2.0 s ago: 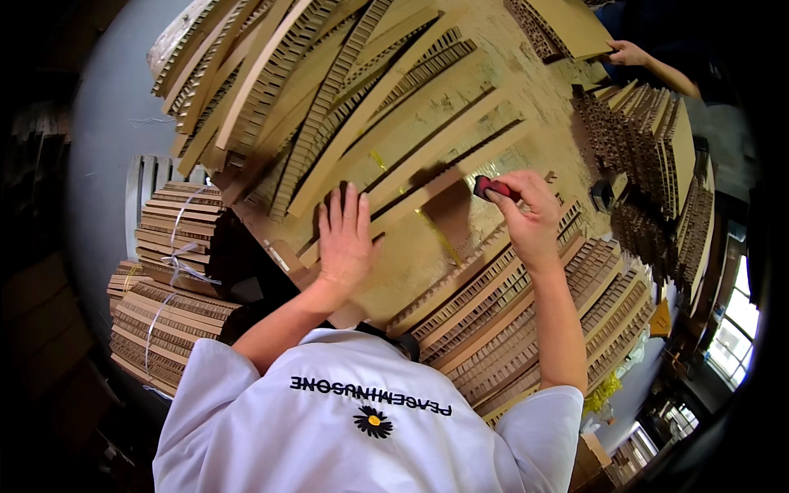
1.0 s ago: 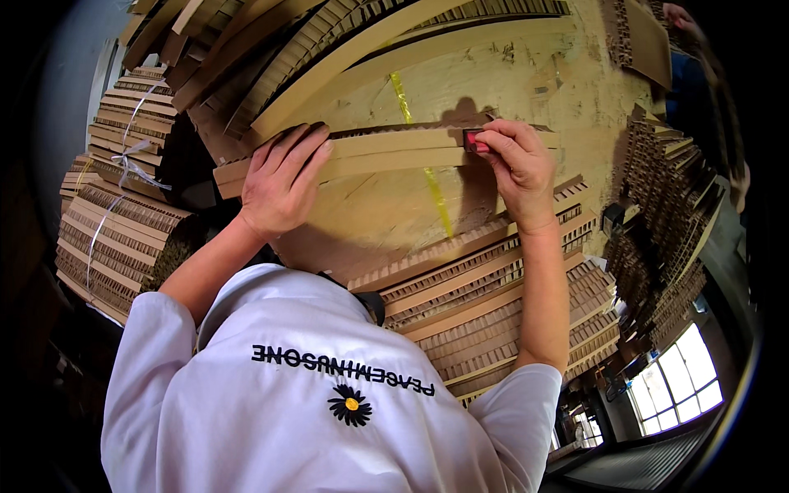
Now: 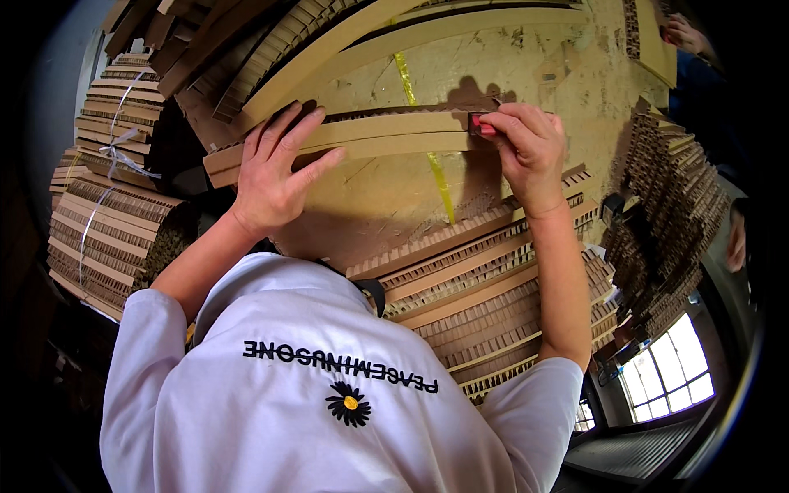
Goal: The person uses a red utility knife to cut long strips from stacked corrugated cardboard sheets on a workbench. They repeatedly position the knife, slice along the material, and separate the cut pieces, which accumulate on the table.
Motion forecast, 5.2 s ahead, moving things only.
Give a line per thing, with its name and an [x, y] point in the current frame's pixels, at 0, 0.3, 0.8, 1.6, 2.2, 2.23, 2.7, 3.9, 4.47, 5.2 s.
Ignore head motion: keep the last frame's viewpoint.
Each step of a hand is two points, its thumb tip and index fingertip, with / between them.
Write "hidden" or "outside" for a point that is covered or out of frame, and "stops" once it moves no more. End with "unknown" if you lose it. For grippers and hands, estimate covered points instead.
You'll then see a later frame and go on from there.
red and black hand tool: [482, 124] [524, 138] [449, 151] [446, 150] [446, 148] [449, 146] [623, 297] [551, 234] [535, 190] [498, 208]
left hand: [304, 167]/[338, 149] [300, 164]/[331, 145] [302, 164]/[334, 145] [301, 166]/[334, 146] [305, 165]/[334, 147] [305, 165]/[333, 147] [323, 95]/[361, 39] [358, 160]/[405, 100] [376, 187]/[415, 168] [377, 115]/[385, 101]
right hand: [484, 128]/[488, 119] [515, 146]/[525, 129] [460, 157]/[454, 145] [450, 156]/[451, 146] [458, 150]/[459, 141] [464, 148]/[466, 139] [619, 303]/[625, 295] [554, 236]/[551, 229] [542, 193]/[538, 187] [505, 207]/[503, 202]

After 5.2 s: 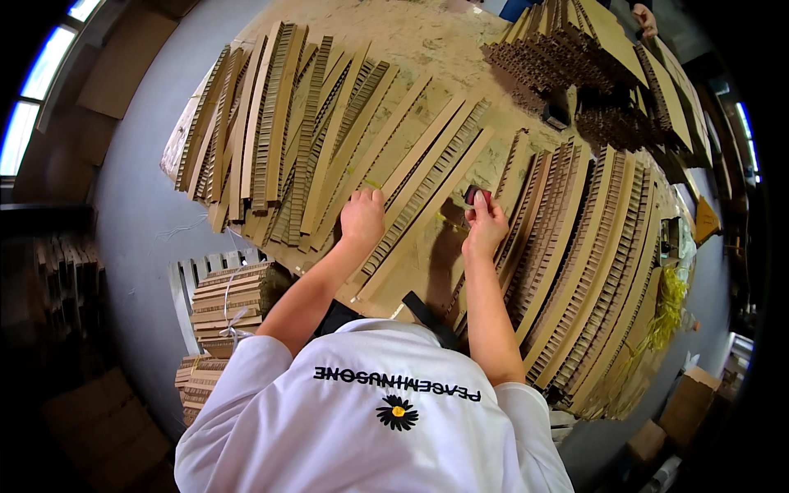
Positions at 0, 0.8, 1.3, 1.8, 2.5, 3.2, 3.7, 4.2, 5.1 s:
red and black hand tool: [477, 196] [464, 209] [450, 195] [492, 201] [463, 194] [568, 120] [562, 124] [537, 85] [405, 154]
honeycomb cardboard strip: [376, 148] [376, 148] [376, 148] [376, 148] [376, 148] [396, 148] [393, 152] [380, 170] [387, 192]
honeycomb cardboard strip: hidden [400, 160] [400, 160] [400, 160] [400, 160] [413, 157] [403, 162] [393, 179] [397, 202]
honeycomb cardboard strip: hidden [417, 173] [417, 173] [417, 173] [417, 173] [426, 164] [415, 168] [404, 189] [406, 211]
honeycomb cardboard strip: hidden [444, 176] [432, 188] [428, 190] [429, 187] [446, 197] [429, 191] [421, 206] [419, 223]
left hand: [375, 210]/[373, 200] [409, 235]/[414, 227] [383, 198]/[374, 176] [399, 249]/[399, 241] [414, 242]/[413, 227] [407, 260]/[388, 203] [388, 247]/[362, 196] [395, 246]/[369, 196] [397, 256]/[369, 202]
right hand: [478, 191]/[478, 191] [465, 204]/[464, 205] [453, 189]/[451, 189] [492, 198]/[493, 200] [464, 187]/[463, 187] [570, 118]/[574, 127] [566, 125]/[572, 132] [538, 86]/[540, 91] [413, 153]/[400, 149]

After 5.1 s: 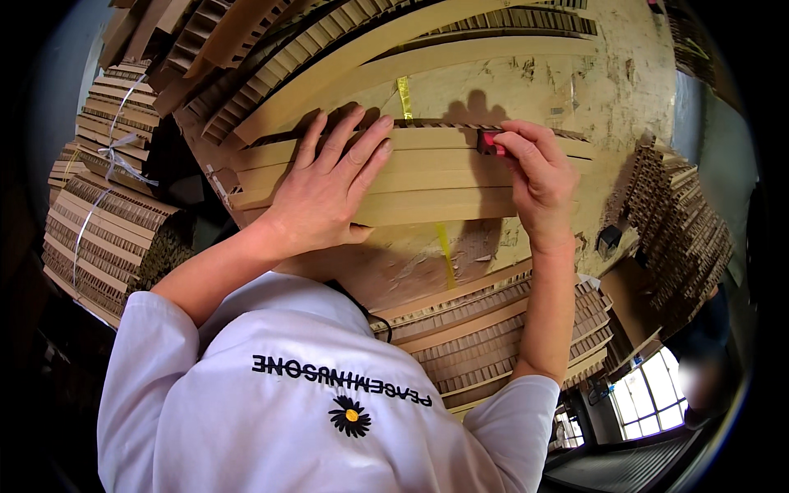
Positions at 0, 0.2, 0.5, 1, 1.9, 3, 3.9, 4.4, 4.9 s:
red and black hand tool: [492, 143] [488, 145] [489, 144] [487, 145] [488, 143] [509, 166] [507, 163] [546, 166] [517, 184]
honeycomb cardboard strip: [413, 138] [413, 139] [413, 139] [413, 139] [413, 139] [413, 139] [416, 137] [423, 130] [435, 110]
honeycomb cardboard strip: [413, 160] [413, 161] [413, 161] [413, 161] [413, 161] [413, 161] [420, 160] [426, 155] [439, 139]
left hand: [357, 229]/[385, 147] [356, 229]/[383, 146] [354, 227]/[383, 147] [355, 227]/[382, 146] [347, 226]/[380, 145] [343, 225]/[381, 143] [364, 203]/[387, 123] [368, 162]/[394, 118] [372, 154]/[397, 109]
right hand: [501, 151]/[498, 136] [501, 153]/[498, 137] [504, 152]/[499, 138] [501, 153]/[498, 138] [509, 154]/[503, 140] [522, 177]/[517, 160] [521, 172]/[517, 161] [542, 178]/[550, 164] [526, 191]/[527, 182]

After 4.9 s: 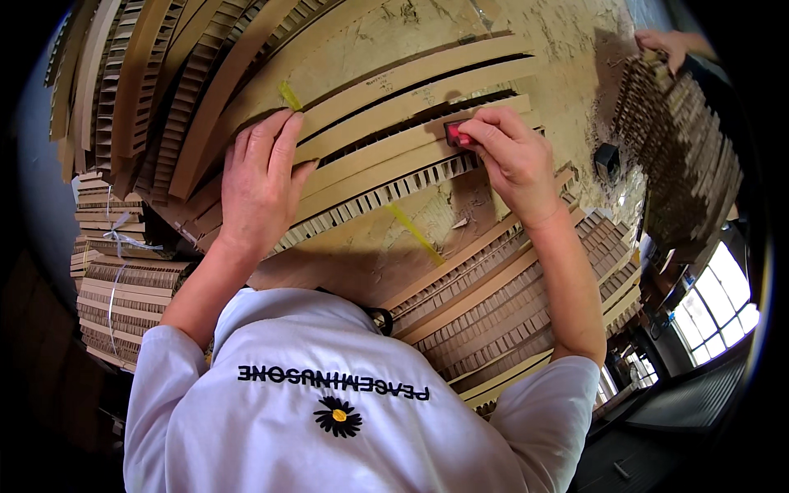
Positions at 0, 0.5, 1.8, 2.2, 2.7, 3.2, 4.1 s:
red and black hand tool: [459, 134] [457, 129] [478, 144] [464, 141] [466, 147] [465, 144] [501, 157]
honeycomb cardboard strip: [357, 95] [359, 103] [377, 84] [369, 90] [366, 87] hidden hidden
honeycomb cardboard strip: [366, 122] [366, 125] [385, 107] [377, 113] [375, 107] outside hidden
honeycomb cardboard strip: [376, 154] [376, 154] [388, 131] [381, 135] [380, 127] outside hidden
left hand: [301, 163]/[298, 114] [308, 188]/[304, 124] [295, 182]/[306, 122] [296, 182]/[307, 122] [304, 180]/[307, 116] [138, 64]/outside [342, 204]/[347, 179]
right hand: [474, 139]/[465, 128] [474, 133]/[462, 124] [488, 144]/[484, 138] [473, 147]/[468, 140] [480, 151]/[472, 145] [483, 151]/[470, 146] [511, 165]/[512, 156]

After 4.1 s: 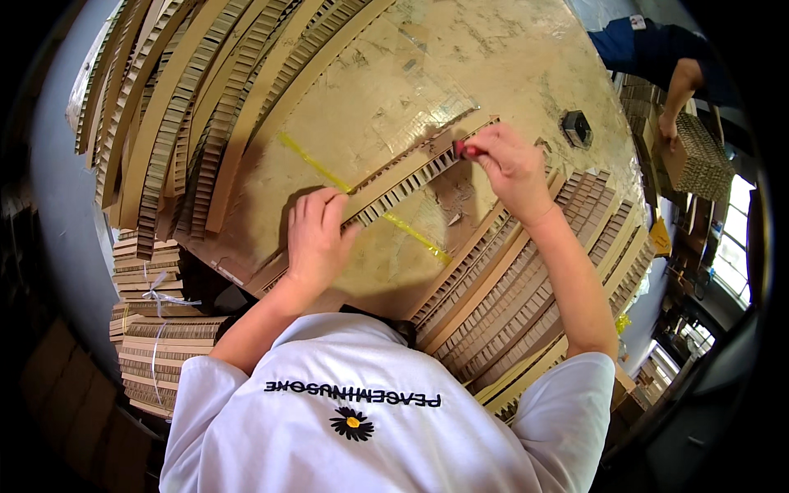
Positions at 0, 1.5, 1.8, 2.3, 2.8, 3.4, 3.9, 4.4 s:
red and black hand tool: [465, 149] [437, 169] [438, 170] [438, 169] [438, 167] [523, 338] [475, 389] [553, 390]
honeycomb cardboard strip: [380, 185] [343, 166] [343, 166] [346, 165] [344, 172] hidden hidden hidden
honeycomb cardboard strip: [388, 200] [372, 198] [372, 199] [371, 200] [360, 203] hidden hidden hidden
left hand: [349, 226]/[347, 202] [353, 233]/[359, 223] [354, 234]/[358, 224] [324, 240]/[289, 180] [308, 245]/[291, 194] [85, 139]/[65, 122] [134, 77]/[130, 42] [243, 47]/[245, 35]
right hand: [477, 154]/[471, 145] [451, 173]/[442, 167] [452, 173]/[442, 167] [454, 174]/[442, 166] [453, 169]/[443, 161] [525, 347]/[531, 345] [470, 392]/[480, 390] [553, 396]/[558, 388]

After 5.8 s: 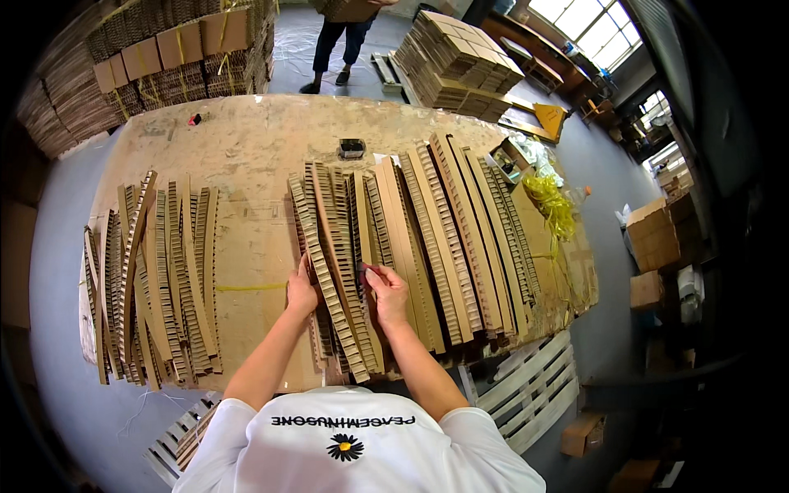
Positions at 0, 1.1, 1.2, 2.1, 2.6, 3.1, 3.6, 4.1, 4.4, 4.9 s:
red and black hand tool: [367, 272] [294, 286] [292, 286] [341, 271] [319, 276] [301, 286] [307, 278] [307, 278] [285, 291] [291, 286]
honeycomb cardboard strip: [323, 277] [250, 282] [250, 280] [267, 294] [267, 294] [267, 294] [262, 291] stops
honeycomb cardboard strip: hidden hidden hidden [310, 275] [282, 277] [234, 283] [229, 290] [231, 284] [243, 286] [241, 289]
left hand: [320, 280]/[305, 252] [272, 303]/[250, 296] [285, 307]/[256, 295] [323, 314]/[303, 303] [303, 328]/[280, 312] [241, 326]/[222, 312] [280, 321]/[271, 312] [248, 306]/[232, 297] [248, 310]/[237, 302] [249, 318]/[244, 311]
right hand: [366, 272]/[364, 265] [297, 278]/[295, 276] [294, 283]/[292, 280] [343, 266]/[341, 264] [322, 272]/[318, 270] [298, 284]/[297, 282] [304, 275]/[303, 273] [304, 275]/[303, 274] [284, 287]/[284, 285] [288, 282]/[288, 282]

